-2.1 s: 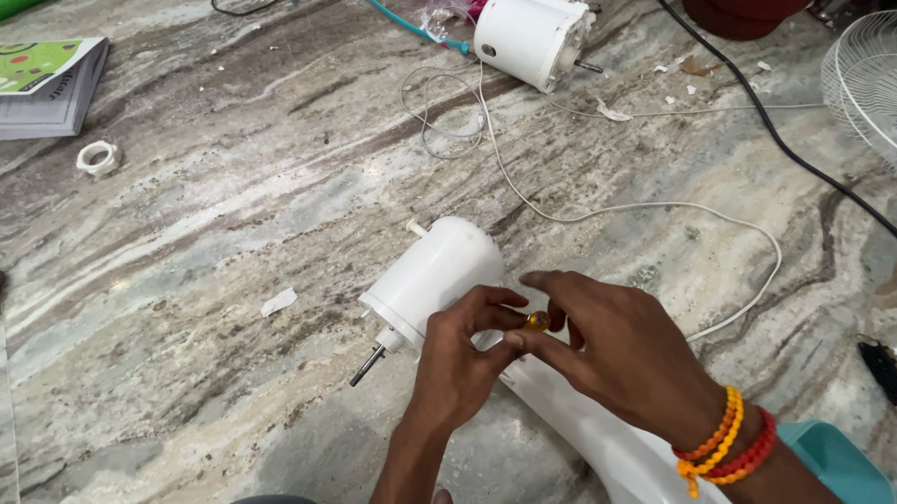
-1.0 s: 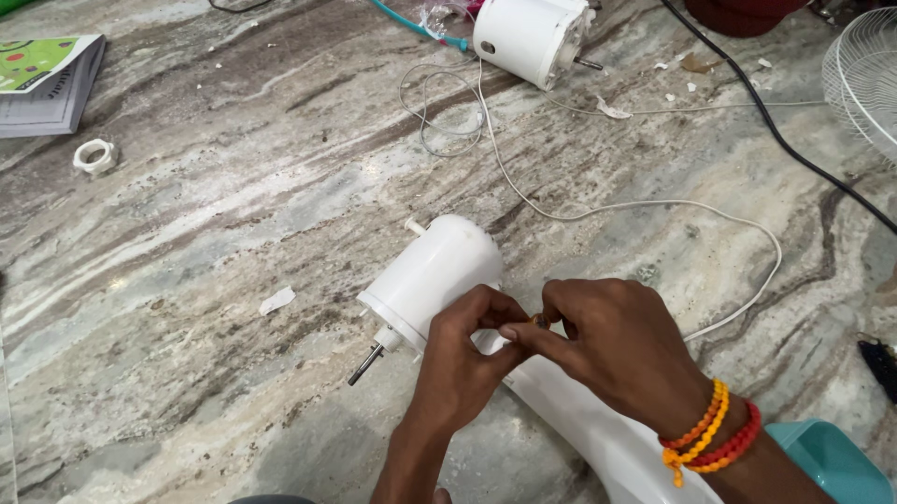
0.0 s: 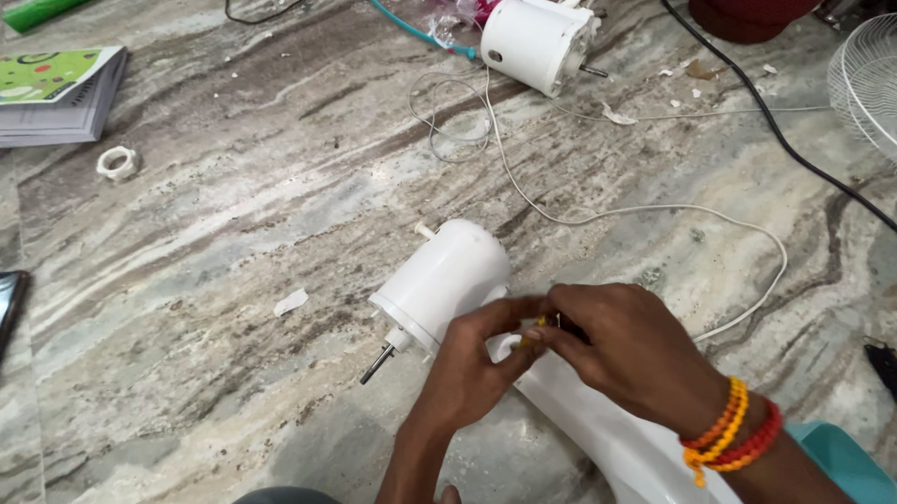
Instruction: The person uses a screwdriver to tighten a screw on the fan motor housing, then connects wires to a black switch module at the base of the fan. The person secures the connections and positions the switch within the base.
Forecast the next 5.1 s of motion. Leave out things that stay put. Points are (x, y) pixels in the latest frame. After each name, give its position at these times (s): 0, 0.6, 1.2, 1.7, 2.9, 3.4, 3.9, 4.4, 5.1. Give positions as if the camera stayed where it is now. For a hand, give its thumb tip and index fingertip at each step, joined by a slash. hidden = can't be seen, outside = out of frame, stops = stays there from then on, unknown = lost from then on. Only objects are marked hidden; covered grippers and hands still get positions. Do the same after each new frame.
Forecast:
yellow screwdriver: (542, 322) (534, 292) (533, 269) (569, 274) (577, 295) (541, 317) (528, 317) (524, 332) (525, 341)
left hand: (546, 340)/(543, 303) (520, 370)/(502, 369) (522, 360)/(511, 355) (522, 362)/(507, 355) (495, 373)/(496, 353) (501, 380)/(500, 355) (503, 369)/(510, 353) (525, 363)/(515, 355) (526, 364)/(514, 359)
right hand: (532, 333)/(553, 323) (548, 312)/(553, 303) (516, 287)/(547, 289) (554, 299)/(581, 215) (552, 318)/(599, 252) (524, 340)/(547, 280) (529, 323)/(522, 283) (514, 314)/(553, 319) (533, 342)/(569, 336)

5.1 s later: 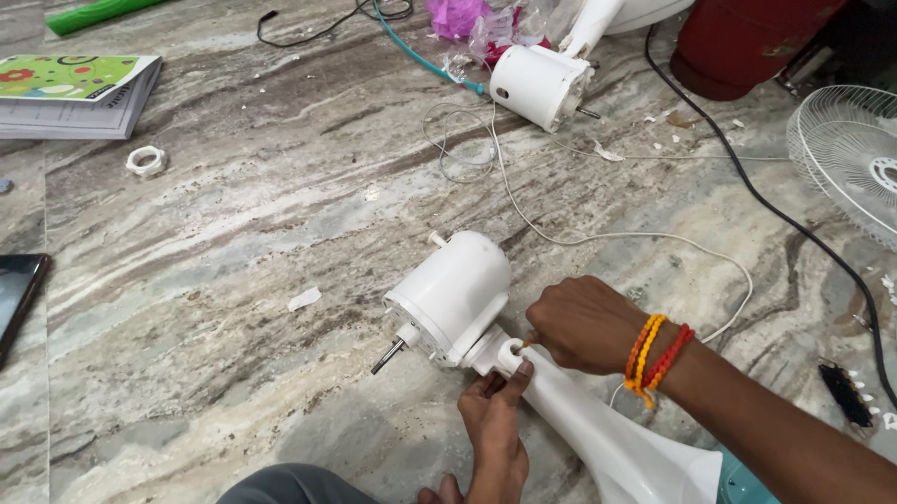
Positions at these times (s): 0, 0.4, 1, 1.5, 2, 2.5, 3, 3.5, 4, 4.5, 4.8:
white fan body with motor and stand: (544, 385) (545, 387) (546, 387) (544, 385) (549, 387) (557, 391) (561, 381) (567, 376) stops
yellow screwdriver: (528, 340) (532, 345) (538, 348) (526, 345) (551, 354) (750, 417) (730, 406) (707, 387) (697, 377) (717, 375) (717, 375)
left hand: (526, 366)/(514, 363) (526, 365)/(515, 363) (526, 367)/(516, 364) (525, 368)/(517, 363) (524, 363)/(509, 356) (517, 363)/(503, 355) (511, 359)/(501, 353) (495, 357)/(497, 355) (469, 348)/(468, 343) (449, 305)/(447, 322) (426, 303)/(431, 309)
right hand: (536, 341)/(568, 338) (539, 347)/(550, 336) (556, 355)/(559, 347) (542, 342)/(553, 337) (550, 349)/(573, 366) (735, 391)/(728, 393) (723, 389)/(710, 391) (698, 372)/(703, 366) (682, 365)/(706, 353) (542, 426)/(551, 364) (548, 428)/(554, 386)

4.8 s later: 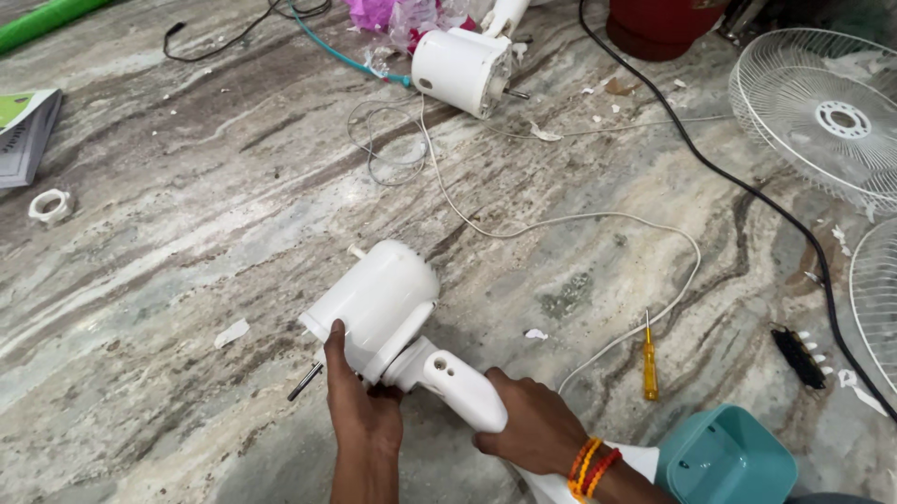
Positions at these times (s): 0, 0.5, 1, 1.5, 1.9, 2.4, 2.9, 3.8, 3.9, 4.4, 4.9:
white fan body with motor and stand: (467, 392) (455, 391) (442, 328) (417, 295) (413, 278) (413, 264) (437, 249) (443, 282) stops
black switch module: (799, 357) (799, 357) (799, 357) (799, 357) (799, 357) (799, 357) (754, 334) (585, 396) (539, 422) (474, 467) (469, 454)
white cylindrical capacitor with wires: hidden hidden hidden (535, 477) (525, 449) stops
left hand: (334, 329)/(355, 329) (357, 331)/(382, 327) (425, 422)/(416, 379) (455, 406)/(429, 365) (424, 376)/(411, 361) (423, 368)/(419, 356) (449, 361)/(438, 342) (432, 418)/(433, 416) (454, 444)/(452, 439) stops
right hand: (479, 442)/(488, 394) (464, 443)/(482, 394) (428, 333)/(444, 312) (577, 307)/(568, 312) (555, 437)/(552, 421) (720, 362)/(724, 347) (763, 351)/(772, 339) (593, 416)/(593, 389) (548, 441)/(547, 417) (513, 423)/(511, 396) (525, 393)/(515, 369)

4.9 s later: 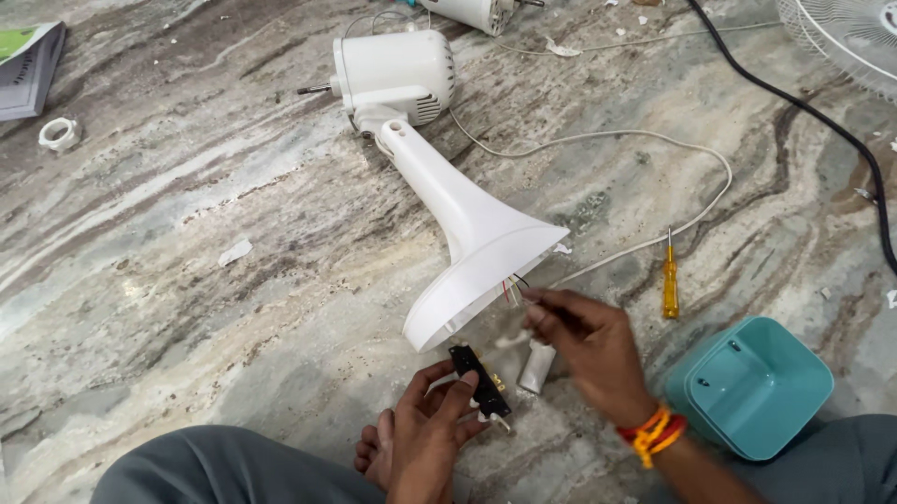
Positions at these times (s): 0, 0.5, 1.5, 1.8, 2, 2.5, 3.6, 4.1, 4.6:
black switch module: (479, 382) (482, 394) (490, 382) (490, 380) (508, 384) (509, 387) (509, 387) (506, 385) (507, 379)
white cylindrical capacitor with wires: (537, 367) (532, 383) (527, 385) (527, 387) (527, 387) (527, 390) (536, 378) (534, 382) (534, 373)
left hand: (469, 377)/(462, 371) (463, 376)/(457, 368) (478, 369)/(461, 347) (497, 382)/(489, 340) (505, 381)/(504, 347) (497, 371)/(496, 363) (493, 375)/(496, 368) (487, 363)/(488, 382) (485, 357)/(486, 381)
right hand: (538, 319)/(528, 296) (521, 364)/(510, 350) (513, 364)/(509, 349) (514, 369)/(509, 358) (514, 372)/(507, 359) (514, 375)/(508, 365) (511, 380)/(506, 372) (508, 387)/(503, 374) (689, 434)/(680, 349)

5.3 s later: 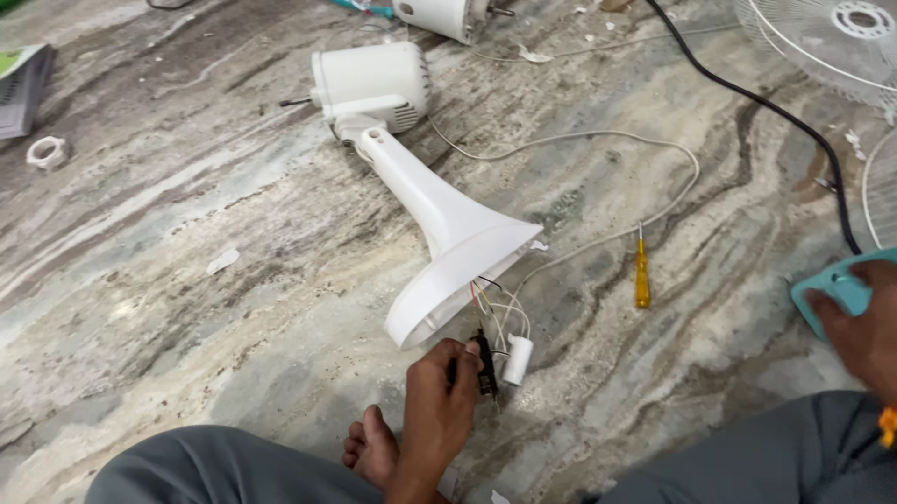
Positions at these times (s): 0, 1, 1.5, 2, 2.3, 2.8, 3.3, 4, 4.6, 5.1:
black switch module: (485, 364) (476, 364) (465, 345) (469, 360) (479, 370) (479, 367) (483, 361) (493, 350) stops
teal plastic container: (851, 294) hidden hidden hidden hidden hidden (780, 299) stops
left hand: (473, 344)/(479, 368) (476, 352)/(475, 350) (504, 389)/(502, 366) (486, 370)/(490, 357) (471, 347)/(476, 351) (477, 355)/(448, 344) (483, 360)/(458, 336) (485, 342)/(483, 321) stops
right hand: (801, 299)/(824, 282) (495, 374)/(484, 298) (503, 387)/(477, 292) (492, 391)/(469, 307) (502, 357)/(494, 342) (542, 354)/(529, 331) (519, 339)/(521, 322) (513, 343)/(501, 327) (518, 331)/(508, 322) (516, 330)/(508, 322)

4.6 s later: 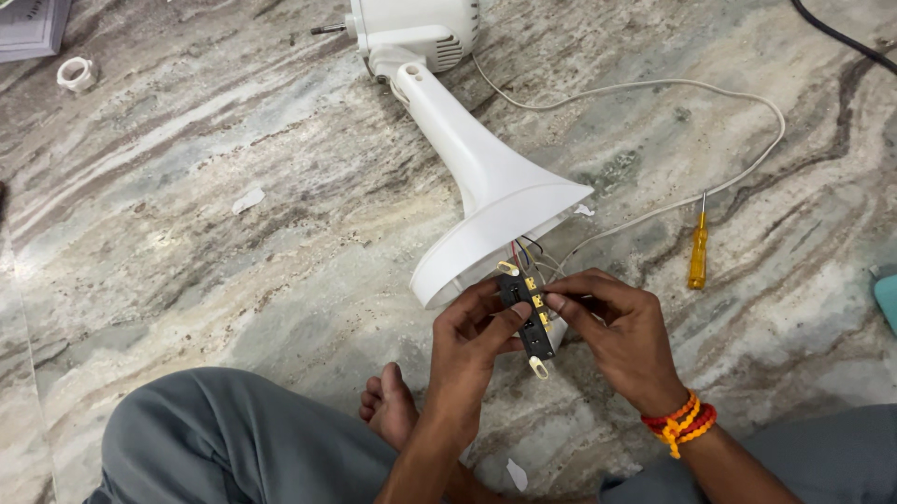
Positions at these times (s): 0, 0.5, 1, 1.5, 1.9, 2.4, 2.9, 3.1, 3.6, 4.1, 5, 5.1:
black switch module: (526, 316) (525, 317) (526, 317) (527, 317) (531, 320) (535, 323) (534, 337) (533, 339) (543, 337) (532, 325) (539, 333) (541, 333)
left hand: (521, 305)/(519, 283) (521, 305)/(522, 284) (522, 303)/(520, 284) (522, 303)/(522, 286) (527, 307)/(529, 291) (535, 315)/(525, 295) (537, 336)/(533, 300) (535, 339)/(532, 300) (547, 336)/(545, 299) (535, 315)/(538, 293) (548, 326)/(527, 301) (547, 325)/(530, 306)
right hand: (556, 302)/(546, 291) (554, 302)/(545, 291) (554, 300)/(546, 290) (554, 300)/(545, 290) (552, 301)/(543, 287) (558, 303)/(548, 284) (557, 308)/(549, 304) (556, 311)/(548, 313) (572, 312)/(565, 319) (565, 304)/(556, 285) (556, 304)/(558, 299) (556, 305)/(559, 299)

